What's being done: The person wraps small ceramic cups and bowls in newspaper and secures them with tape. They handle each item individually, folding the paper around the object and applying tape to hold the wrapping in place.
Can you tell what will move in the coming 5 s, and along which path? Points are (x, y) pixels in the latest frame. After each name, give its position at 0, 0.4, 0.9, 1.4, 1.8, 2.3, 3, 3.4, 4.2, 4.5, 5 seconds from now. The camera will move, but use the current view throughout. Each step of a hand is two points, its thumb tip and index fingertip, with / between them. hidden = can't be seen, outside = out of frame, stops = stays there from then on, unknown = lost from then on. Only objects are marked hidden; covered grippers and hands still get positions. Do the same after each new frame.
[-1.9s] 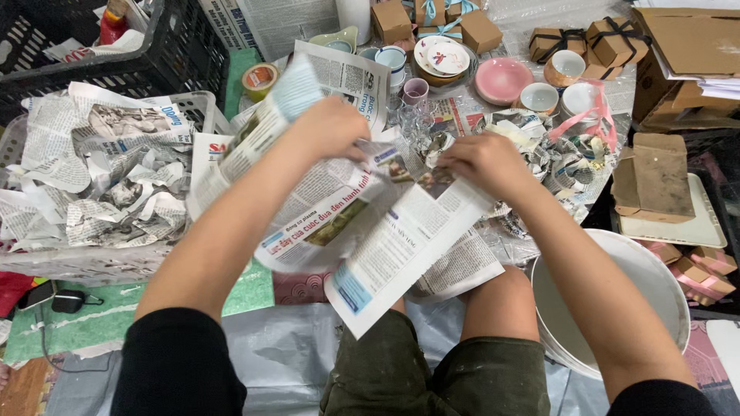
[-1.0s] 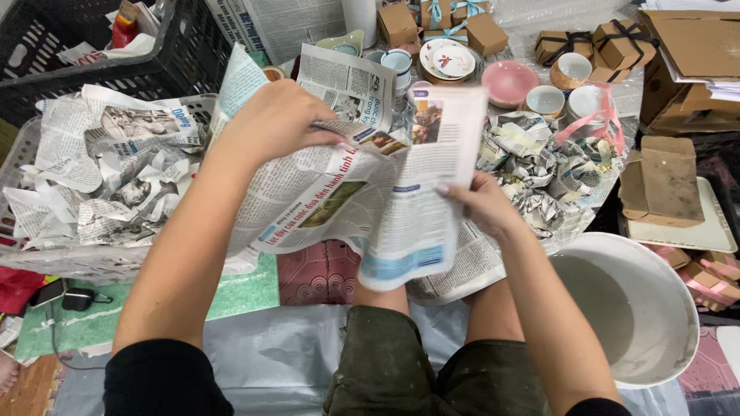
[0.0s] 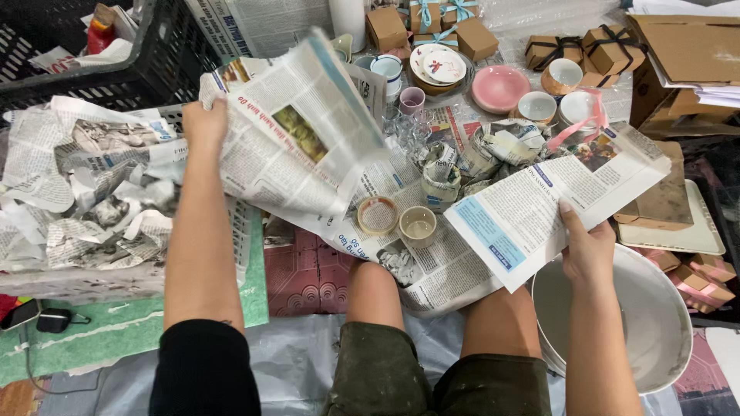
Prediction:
large newspaper sheet: (298, 133) (320, 109) (318, 155) (317, 170) stops
torn newspaper strip: (553, 202) (520, 204) (494, 202) (544, 210) (522, 223) (472, 224) (449, 244) (438, 242) (464, 221) (454, 229) (450, 230)
cream ribbed ceramic cup: (417, 225) (417, 225) (417, 225) (417, 225) (422, 228) hidden hidden hidden (482, 236) (477, 239) (469, 243)
left hand: (222, 96)/(214, 109) (250, 122)/(263, 115) (259, 183)/(261, 188) (417, 248)/(417, 230) (423, 246)/(417, 233) (407, 235)/(423, 235) (427, 255)/(432, 244) (443, 259)/(446, 257) (462, 266)/(470, 244) (469, 261)/(468, 242) (468, 274)/(470, 262)
right hand: (567, 206)/(571, 197) (531, 205)/(534, 194) (506, 207)/(510, 197) (559, 224)/(557, 212) (532, 235)/(530, 221) (460, 256)/(491, 213) (479, 240)/(516, 203) (443, 290)/(450, 224) (489, 255)/(485, 232) (494, 251)/(476, 247) (498, 252)/(472, 240)

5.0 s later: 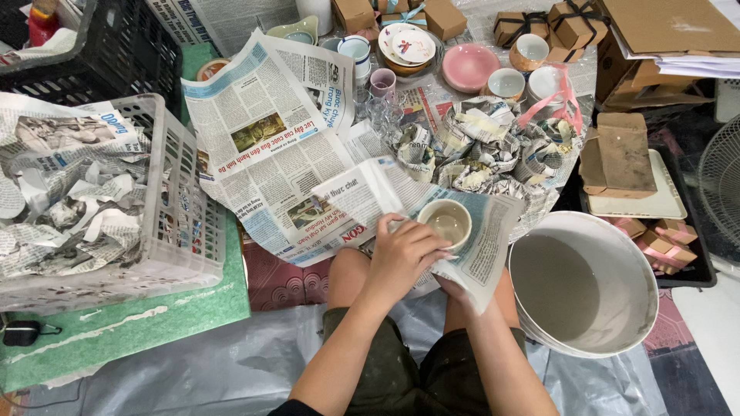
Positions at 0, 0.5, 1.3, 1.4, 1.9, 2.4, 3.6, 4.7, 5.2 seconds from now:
torn newspaper strip: (425, 214) (429, 213) (414, 209) (412, 209) (389, 202) (410, 206) (397, 222) (425, 207) (423, 203)
cream ribbed ceramic cup: (444, 225) (451, 233) (447, 218) (444, 217) (426, 222) (409, 241) (400, 253) (434, 234) (434, 242)
left hand: (445, 256)/(446, 244) (451, 261)/(456, 251) (447, 288)/(399, 233) (446, 280)/(395, 228) (416, 257)/(386, 226) (433, 267)/(367, 221) (425, 277)/(383, 230) (374, 238)/(377, 203) (388, 234)/(393, 230)
right hand: (475, 233)/(449, 223) (490, 230)/(453, 219) (484, 217)/(443, 205) (480, 216)/(439, 204) (460, 230)/(433, 214) (440, 250)/(423, 233) (467, 225)/(435, 219) (445, 232)/(442, 212) (446, 237)/(455, 200)

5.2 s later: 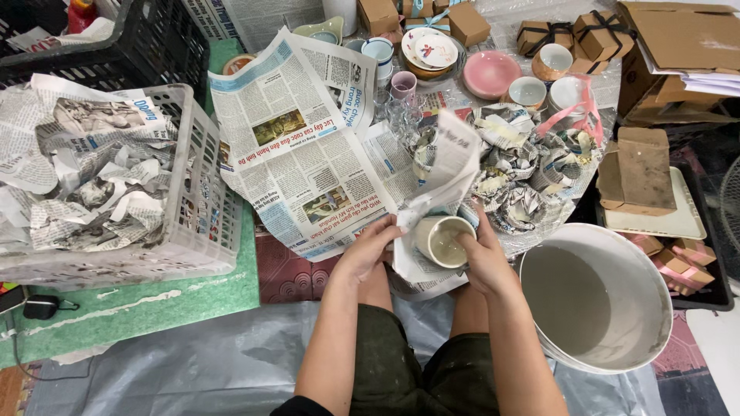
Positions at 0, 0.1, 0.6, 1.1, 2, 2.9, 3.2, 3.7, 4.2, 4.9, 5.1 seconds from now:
torn newspaper strip: (437, 201) (436, 199) (440, 198) (448, 193) (453, 194) (468, 209) (464, 210) (428, 228) (417, 219) (425, 239) (424, 238)
cream ribbed ceramic cup: (445, 240) (445, 239) (444, 229) (431, 226) (415, 229) (417, 240) (431, 247) hidden hidden hidden hidden
left hand: (400, 229)/(405, 225) (400, 227)/(399, 222) (375, 226)/(369, 208) (434, 264)/(406, 199) (434, 259)/(405, 203) (438, 272)/(407, 216) (447, 280)/(419, 219) (443, 246)/(420, 210) (432, 227)/(413, 198) (441, 244)/(408, 189) (445, 247)/(415, 187)
right hand: (457, 236)/(469, 200) (456, 236)/(467, 200) (457, 233)/(475, 201) (444, 227)/(455, 200) (470, 212)/(450, 206) (499, 206)/(498, 188) (475, 208)/(475, 191) (437, 252)/(422, 233) (407, 295)/(395, 256) (450, 261)/(438, 239) (449, 267)/(440, 247)

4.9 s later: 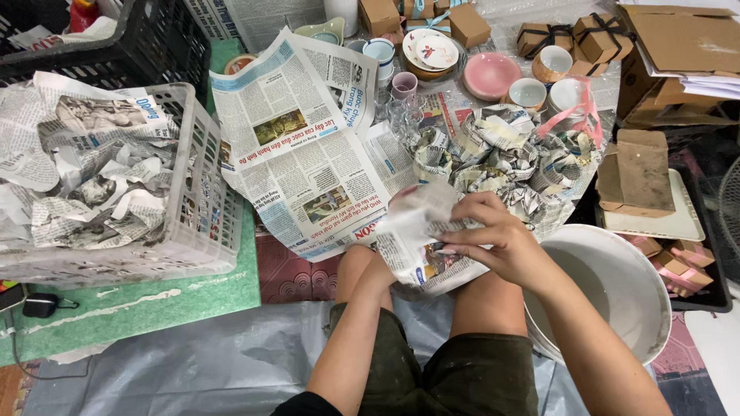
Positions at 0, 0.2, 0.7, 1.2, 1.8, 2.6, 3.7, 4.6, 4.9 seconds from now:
torn newspaper strip: (425, 237) (424, 235) (433, 225) (430, 222) (443, 193) (443, 213) (429, 205) (435, 201) (434, 200)
left hand: (441, 243)/(409, 188) (444, 245)/(415, 185) (446, 241)/(426, 183) (451, 240)/(420, 182) (459, 211)/(422, 160) (468, 245)/(428, 188) (398, 213)/(396, 203) (426, 221)/(411, 192) (397, 217)/(407, 180)
right hand: (450, 258)/(438, 236) (448, 264)/(440, 244) (445, 266)/(444, 235) (444, 259)/(437, 221) (437, 222)/(448, 202) (458, 216)/(461, 217) (433, 244)/(445, 219) (455, 232)/(455, 209) (449, 231)/(452, 214)

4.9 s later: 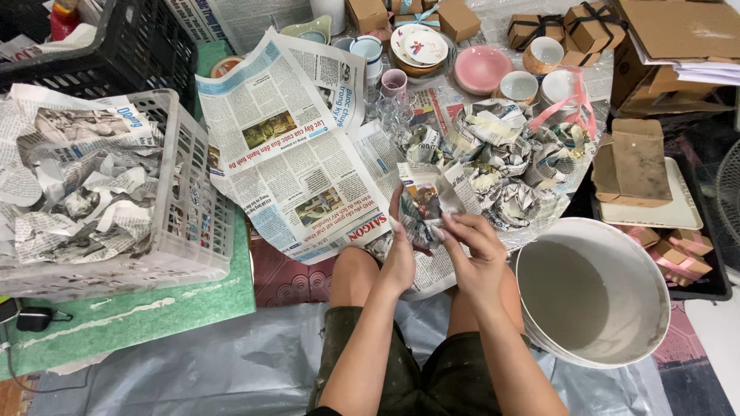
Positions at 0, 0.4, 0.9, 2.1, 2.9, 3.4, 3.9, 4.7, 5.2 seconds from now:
torn newspaper strip: (427, 206) (430, 203) (414, 205) (436, 222) (415, 214) (409, 212) (412, 209) (401, 210) (397, 217)
left hand: (389, 225)/(399, 185) (407, 211)/(399, 189) (385, 209)/(392, 202) (386, 223)/(410, 207) (387, 217)/(410, 206) (409, 230)/(393, 211) (374, 224)/(393, 205) (370, 222)/(390, 204) (368, 226)/(401, 206)
right hand: (444, 236)/(446, 219) (435, 238)/(440, 219) (418, 249)/(416, 232) (434, 235)/(465, 194) (422, 190)/(423, 191) (430, 185)/(429, 186) (413, 218)/(445, 174) (421, 213)/(438, 178) (413, 232)/(406, 203)

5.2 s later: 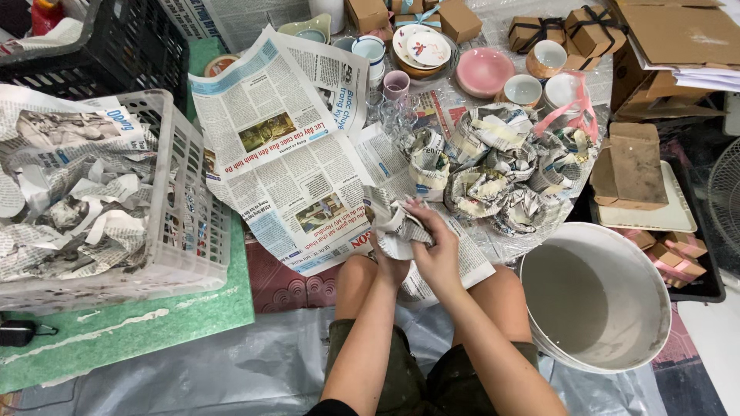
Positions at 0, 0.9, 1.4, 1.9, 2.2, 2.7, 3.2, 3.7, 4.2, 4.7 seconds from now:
torn newspaper strip: (399, 223) (403, 224) (406, 224) (412, 224) (419, 230) (428, 241) (430, 242) (427, 235) (418, 227) (409, 229)
left hand: (368, 231)/(401, 210) (378, 228)/(399, 210) (399, 226)/(388, 203) (419, 233)/(387, 205) (430, 244)/(396, 211) (425, 228)/(421, 215) (403, 229)/(420, 213) (397, 224)/(417, 213) (385, 220)/(410, 211) (381, 222)/(409, 216)
right hand: (417, 239)/(411, 210) (417, 227)/(419, 203) (412, 236)/(415, 206) (421, 216)/(427, 198) (424, 213)/(431, 198) (427, 215)/(427, 196) (418, 211)/(430, 194) (430, 211)/(422, 201) (451, 206)/(450, 193) (433, 236)/(434, 229)

